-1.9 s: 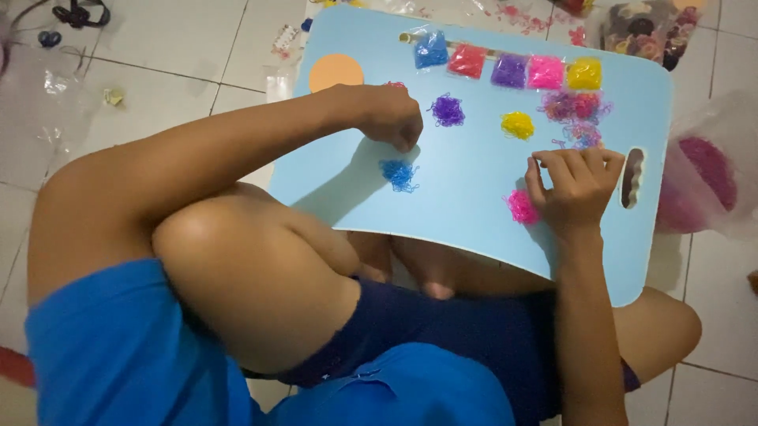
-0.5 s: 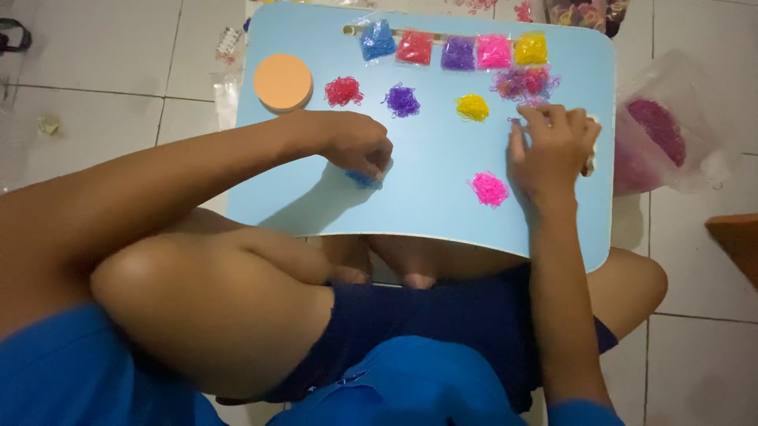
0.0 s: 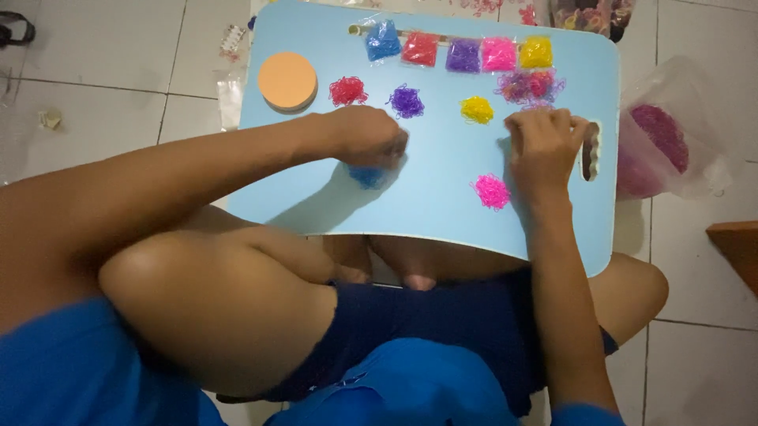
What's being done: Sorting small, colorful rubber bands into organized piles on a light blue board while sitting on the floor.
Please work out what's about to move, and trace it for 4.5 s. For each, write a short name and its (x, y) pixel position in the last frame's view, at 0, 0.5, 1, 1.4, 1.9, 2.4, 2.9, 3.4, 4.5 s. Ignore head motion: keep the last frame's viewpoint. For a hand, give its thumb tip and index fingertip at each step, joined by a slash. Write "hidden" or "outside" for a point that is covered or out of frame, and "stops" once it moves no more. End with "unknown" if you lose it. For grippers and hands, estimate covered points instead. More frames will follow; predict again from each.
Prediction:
left hand: (391, 161)/(394, 153) (454, 160)/(456, 160) (374, 78)/(379, 76) (352, 76)/(356, 73) (370, 97)/(373, 73) (364, 103)/(367, 92) (357, 96)/(369, 91) (354, 101)/(371, 86) (456, 142)/(461, 141)
right hand: (510, 118)/(507, 124) (460, 158)/(462, 162) (471, 140)/(484, 139) (489, 133)/(495, 135) (493, 135)/(495, 137) (499, 135)/(500, 137) (579, 119)/(581, 111) (570, 117)/(569, 107) (463, 130)/(464, 145)

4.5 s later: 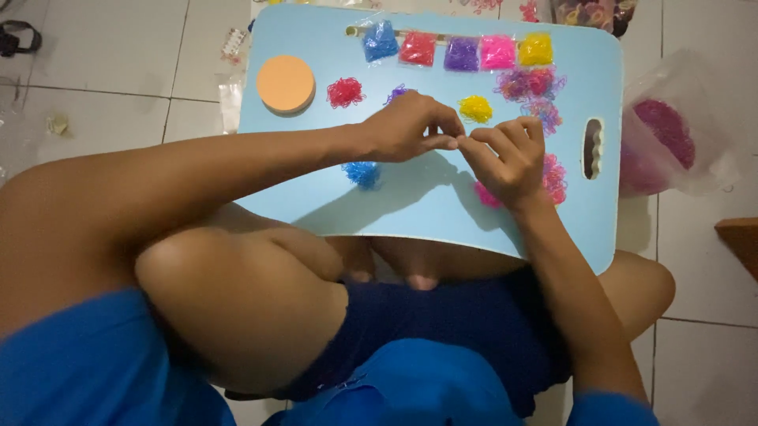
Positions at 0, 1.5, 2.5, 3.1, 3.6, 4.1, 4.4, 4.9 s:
small yellow rubber band: hidden hidden (537, 176) (553, 161) (505, 124) (480, 94) hidden hidden
left hand: (455, 140)/(459, 140) (404, 112)/(420, 101) (392, 122)/(421, 91) stops
right hand: (461, 128)/(463, 144) (537, 109)/(544, 104) (544, 183)/(543, 166) (556, 169)/(558, 152) (513, 125)/(513, 123) (488, 98)/(486, 89) (471, 115)/(473, 83) (466, 119)/(460, 96)

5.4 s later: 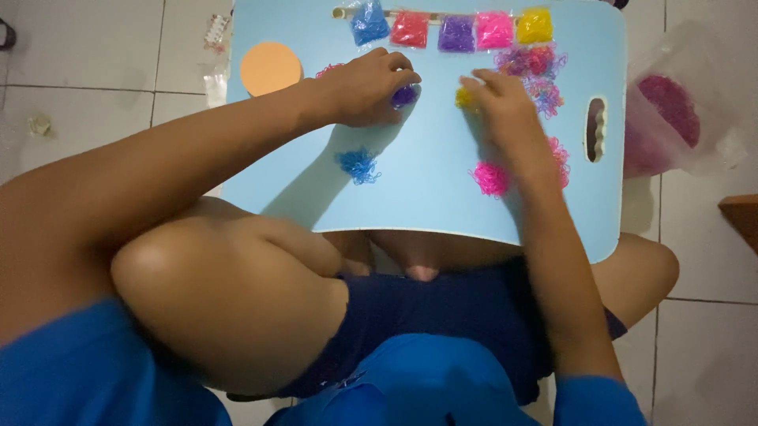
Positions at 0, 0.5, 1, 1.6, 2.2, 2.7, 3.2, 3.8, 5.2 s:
left hand: (395, 112)/(415, 81) (385, 123)/(415, 78) (383, 125)/(412, 77) stops
right hand: (468, 92)/(470, 75) (564, 115)/(568, 101) (554, 117)/(553, 105) (497, 123)/(489, 111) (537, 139)/(542, 124) (537, 129)/(540, 122) (523, 137)/(526, 127) (468, 180)/(473, 157) (521, 186)/(527, 166)

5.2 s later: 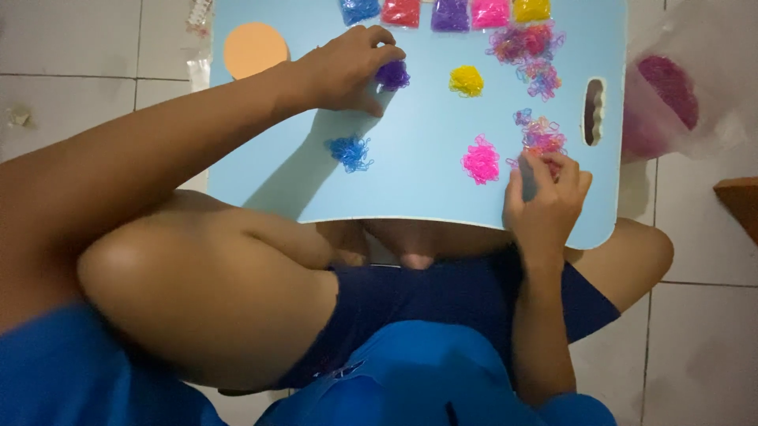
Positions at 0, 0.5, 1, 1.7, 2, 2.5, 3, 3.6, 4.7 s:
small pink rubber band: (519, 163) (539, 153) (502, 159) hidden hidden hidden hidden hidden hidden
small blue rubber band: hidden hidden hidden hidden hidden (528, 107) (523, 103) (388, 141) hidden
left hand: (371, 110)/(401, 57) (372, 110)/(403, 60) (371, 109)/(401, 58) (373, 111)/(403, 59) (374, 108)/(404, 57) (394, 116)/(411, 113) (397, 114)/(413, 113) (366, 100)/(379, 81) (372, 151)/(370, 153)
right hand: (517, 174)/(523, 153) (541, 156)/(545, 149) (502, 168)/(507, 158) (458, 160)/(459, 145) (511, 136)/(511, 118) (537, 113)/(538, 106) (530, 107)/(531, 103) (393, 149)/(393, 140) (401, 130)/(399, 123)

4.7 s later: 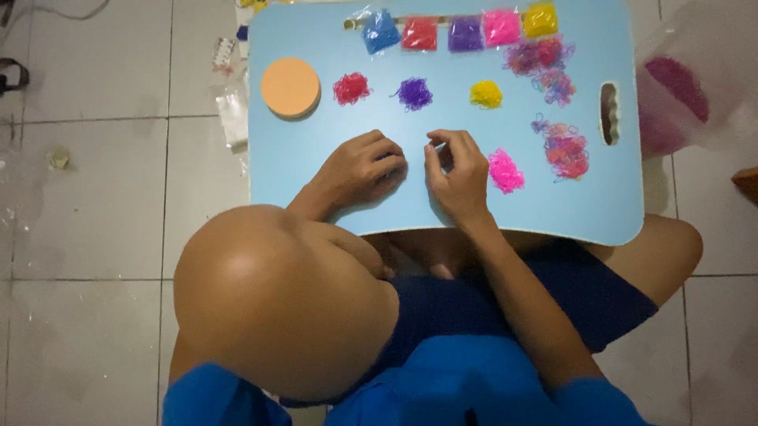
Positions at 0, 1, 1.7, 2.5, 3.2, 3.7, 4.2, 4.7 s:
small red rubber band: hidden (566, 124) (427, 112) (363, 114) (362, 117) stops
left hand: (403, 166)/(401, 168) (335, 106)/(326, 91) (362, 125)/(359, 105) (357, 120)/(359, 113) stops
right hand: (430, 144)/(428, 138) (572, 132)/(574, 117) (428, 116)/(426, 106) (372, 118)/(365, 112) (369, 122)/(366, 120) (365, 130)/(365, 132) stops

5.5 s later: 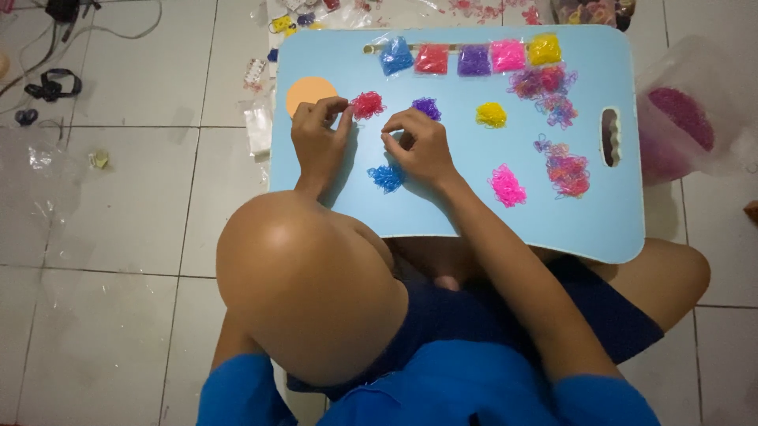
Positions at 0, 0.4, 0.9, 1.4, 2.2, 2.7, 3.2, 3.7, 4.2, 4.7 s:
small red rubber band: (353, 104) (364, 92) hidden hidden hidden hidden hidden hidden hidden hidden
small purple rubber band: (383, 133) (383, 134) (385, 133) (387, 129) (411, 114) hidden hidden hidden hidden hidden
left hand: (349, 111)/(346, 105) (361, 94)/(358, 93) (360, 92)/(363, 83) (386, 110)/(388, 101) (386, 109)/(389, 102) (388, 105)/(388, 102) (381, 112)/(389, 100) (379, 112)/(384, 98) (382, 106)/(384, 89) (375, 115)/(391, 99)
right hand: (382, 133)/(383, 131) (383, 133)/(384, 133) (385, 133)/(387, 134) (389, 134)/(388, 130) (414, 119)/(406, 112) (412, 121)/(405, 116) (412, 118)/(402, 118) (411, 122)/(404, 116) (408, 124)/(400, 121) (410, 123)/(400, 123)

